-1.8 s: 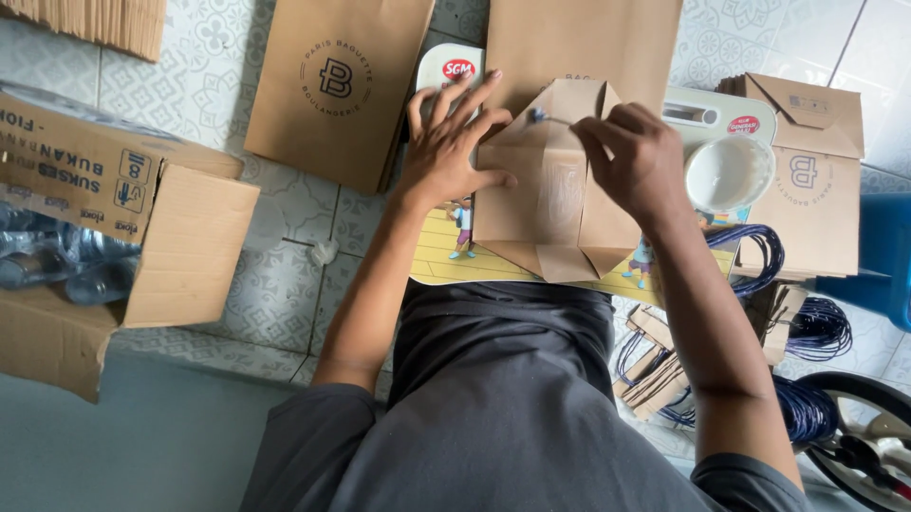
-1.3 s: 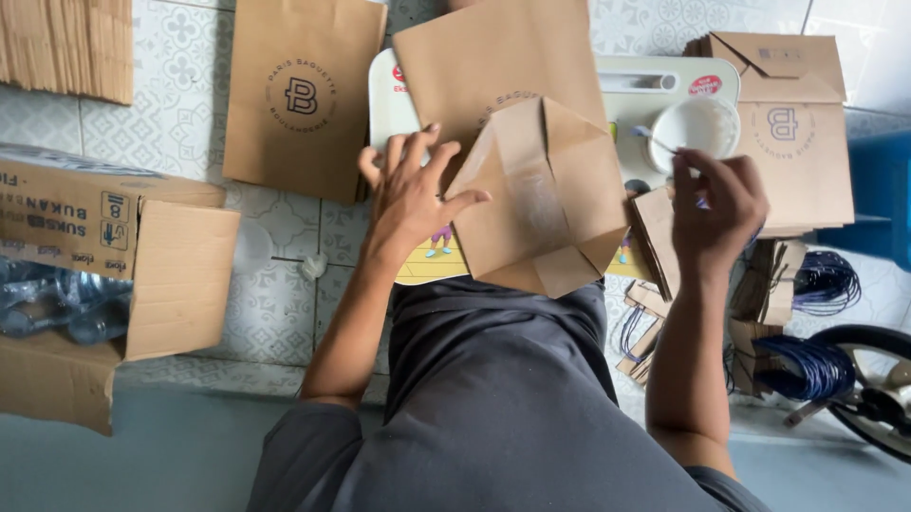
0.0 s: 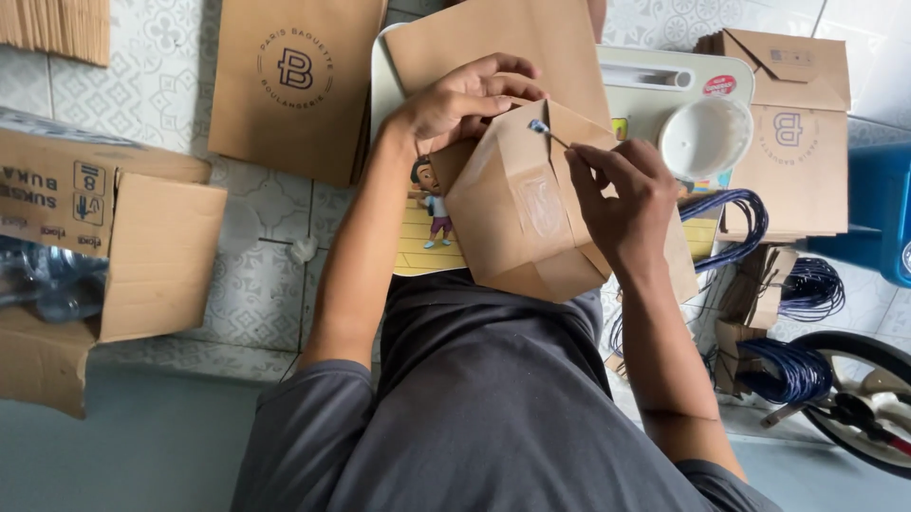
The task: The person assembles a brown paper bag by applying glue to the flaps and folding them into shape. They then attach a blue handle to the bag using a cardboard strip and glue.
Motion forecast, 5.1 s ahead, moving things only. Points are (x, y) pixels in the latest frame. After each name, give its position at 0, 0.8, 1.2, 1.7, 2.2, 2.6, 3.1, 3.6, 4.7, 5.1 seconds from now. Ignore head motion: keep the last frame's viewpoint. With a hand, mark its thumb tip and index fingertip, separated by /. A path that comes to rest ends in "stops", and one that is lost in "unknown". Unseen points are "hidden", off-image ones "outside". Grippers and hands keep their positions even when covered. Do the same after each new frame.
small glue brush: (567, 145) (521, 145) (521, 144) (556, 129) (530, 146) (702, 161) (715, 168) (667, 170) (609, 143) (634, 158)
left hand: (510, 105)/(531, 77) (509, 111)/(535, 79) (511, 117)/(532, 83) (517, 114)/(538, 81) (516, 117)/(548, 84) (517, 103)/(547, 91) (518, 80)/(553, 94) (520, 79)/(554, 102) (517, 85)/(550, 107) (515, 83)/(547, 108)
right hand: (575, 149)/(575, 152) (526, 148)/(527, 158) (527, 146)/(529, 156) (560, 132)/(558, 144) (538, 147)/(539, 154) (713, 169)/(714, 170) (728, 172)/(723, 187) (679, 174)/(677, 177) (618, 148)/(620, 147) (646, 162)/(645, 164)

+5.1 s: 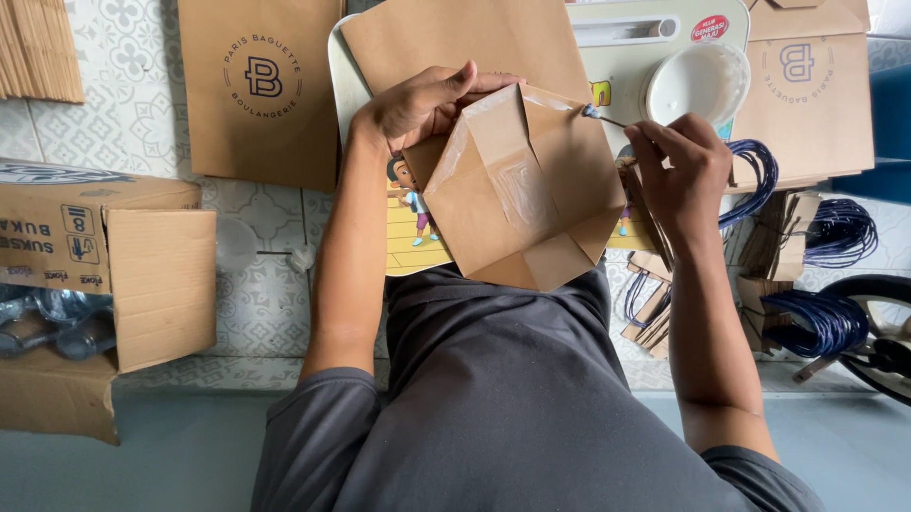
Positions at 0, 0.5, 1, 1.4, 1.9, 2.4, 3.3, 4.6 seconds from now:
small glue brush: (621, 125) (597, 115) (571, 102) (582, 109) (634, 128) (603, 122) (587, 114) (571, 102)
right hand: (634, 128)/(633, 130) (609, 115)/(607, 121) (582, 99)/(580, 106) (592, 110)/(594, 115) (646, 128)/(646, 144) (613, 122)/(613, 133) (596, 115)/(599, 120) (587, 102)/(583, 110)

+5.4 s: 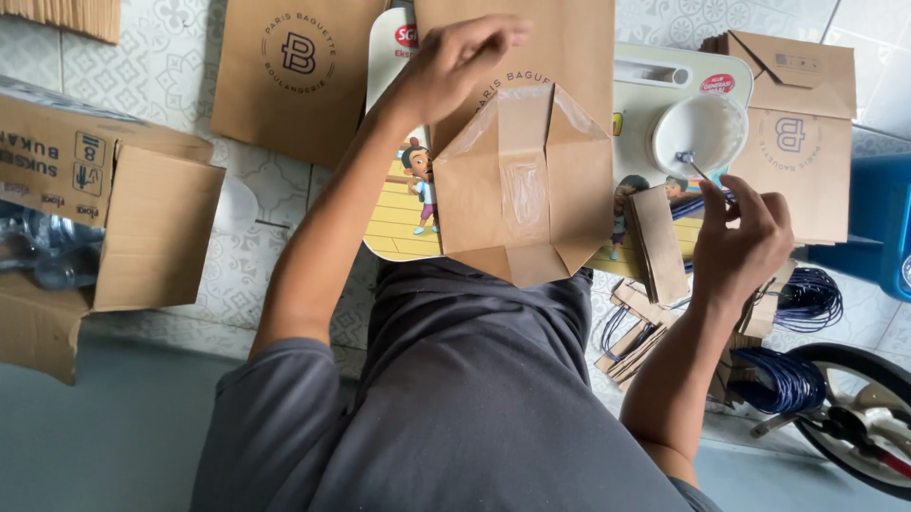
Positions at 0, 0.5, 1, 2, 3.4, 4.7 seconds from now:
brown paper bag: (521, 121) (522, 119) (534, 104) (537, 108) (536, 116) (533, 119)
left hand: (504, 44)/(528, 30) (470, 192)/(457, 105) (471, 165)/(459, 103) (550, 165)/(564, 146) (464, 162)/(474, 124) (448, 177)/(472, 154)
right hand: (708, 179)/(728, 177) (584, 184)/(608, 142) (576, 174)/(613, 119) (575, 178)/(609, 138) stops

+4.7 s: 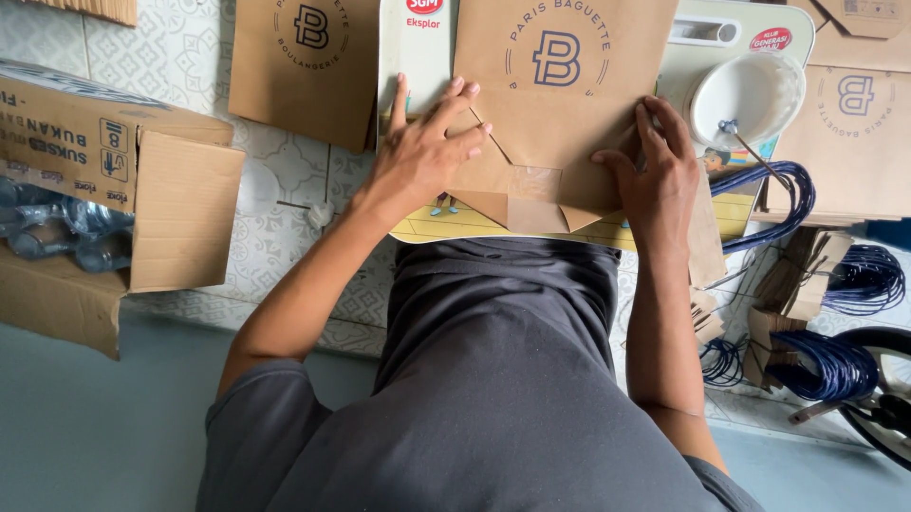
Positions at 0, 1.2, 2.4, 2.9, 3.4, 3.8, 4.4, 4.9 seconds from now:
brown paper bag: (555, 88) (472, 65) (465, 145) (475, 156) stops
small glue brush: (752, 149) (752, 149) (731, 120) (628, 194) (634, 212) (643, 212) (665, 191) (646, 212)
left hand: (464, 155)/(488, 129) (496, 185)/(496, 147) (571, 64)/(563, 40) (592, 68)/(586, 43) stops
right hand: (600, 150)/(638, 106) (726, 155)/(762, 143) (741, 130)/(741, 136) (646, 208)/(646, 202) (650, 222)/(649, 214) (662, 219)/(660, 215) (680, 204)/(676, 197) (665, 217)/(660, 215)

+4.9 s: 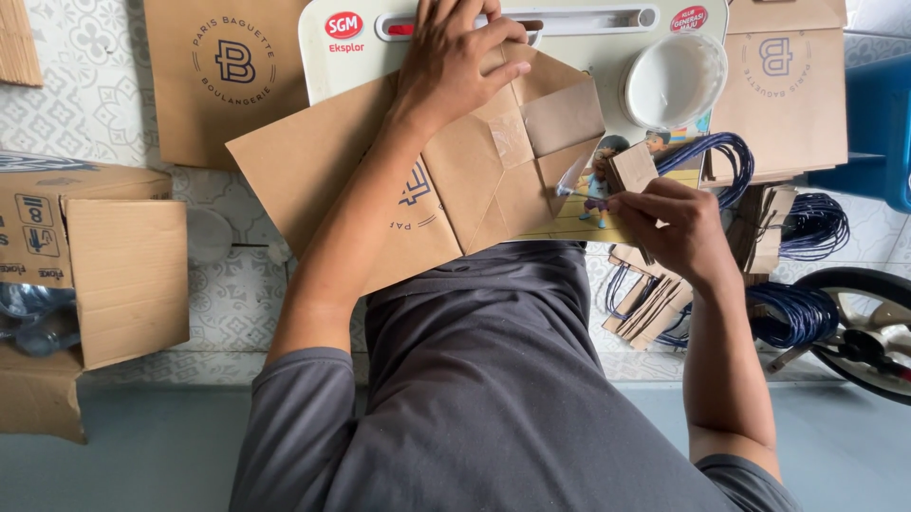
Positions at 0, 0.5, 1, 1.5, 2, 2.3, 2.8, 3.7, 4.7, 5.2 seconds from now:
brown paper bag: (424, 164) (424, 164) (423, 166) (423, 163) (423, 164) (425, 164) (425, 165) (393, 166) stops
small glue brush: (601, 199) (604, 181) (626, 158) (594, 204) (597, 189) (592, 203) (618, 162) (610, 155) stops
left hand: (526, 64)/(516, 44) (527, 65)/(517, 45) (526, 67)/(517, 43) (525, 66)/(515, 42) (525, 67)/(515, 42) (526, 67)/(518, 42) (526, 66)/(516, 43) (520, 107)/(526, 86) stops
right hand: (619, 203)/(614, 201) (622, 193)/(619, 188) (635, 172)/(632, 171) (613, 216)/(609, 208) (613, 202)/(609, 197) (612, 207)/(607, 199) (630, 174)/(629, 174) (627, 160)/(627, 155) stops

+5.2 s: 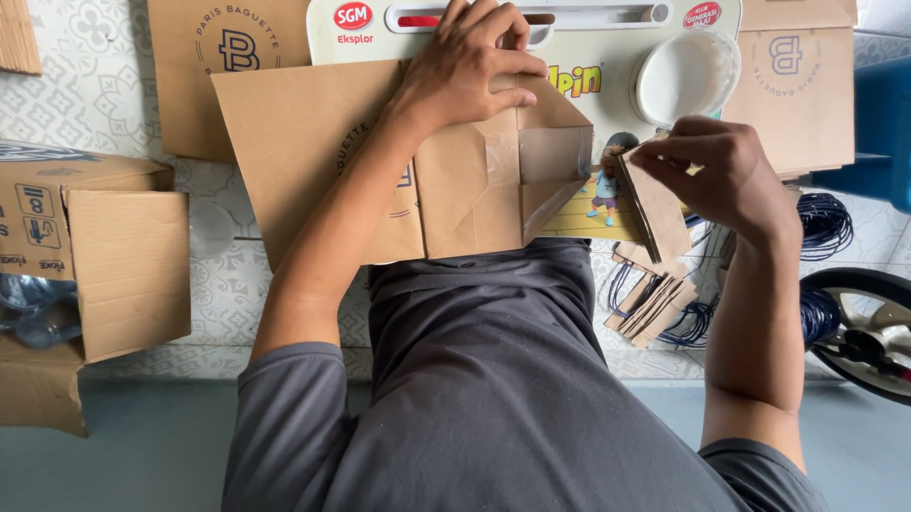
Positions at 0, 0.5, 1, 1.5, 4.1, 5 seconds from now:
brown paper bag: (404, 161) (405, 161) (445, 130) (461, 55) (504, 96) (495, 97)
small glue brush: (622, 159) (624, 136) (674, 118) (617, 84) hidden outside
left hand: (535, 99)/(540, 77) (535, 99)/(537, 65) outside outside (427, 18)/outside (426, 16)/outside
right hand: (638, 162)/(637, 152) (638, 136)/(639, 130) (699, 130)/(704, 122) (635, 95)/(634, 88) unknown

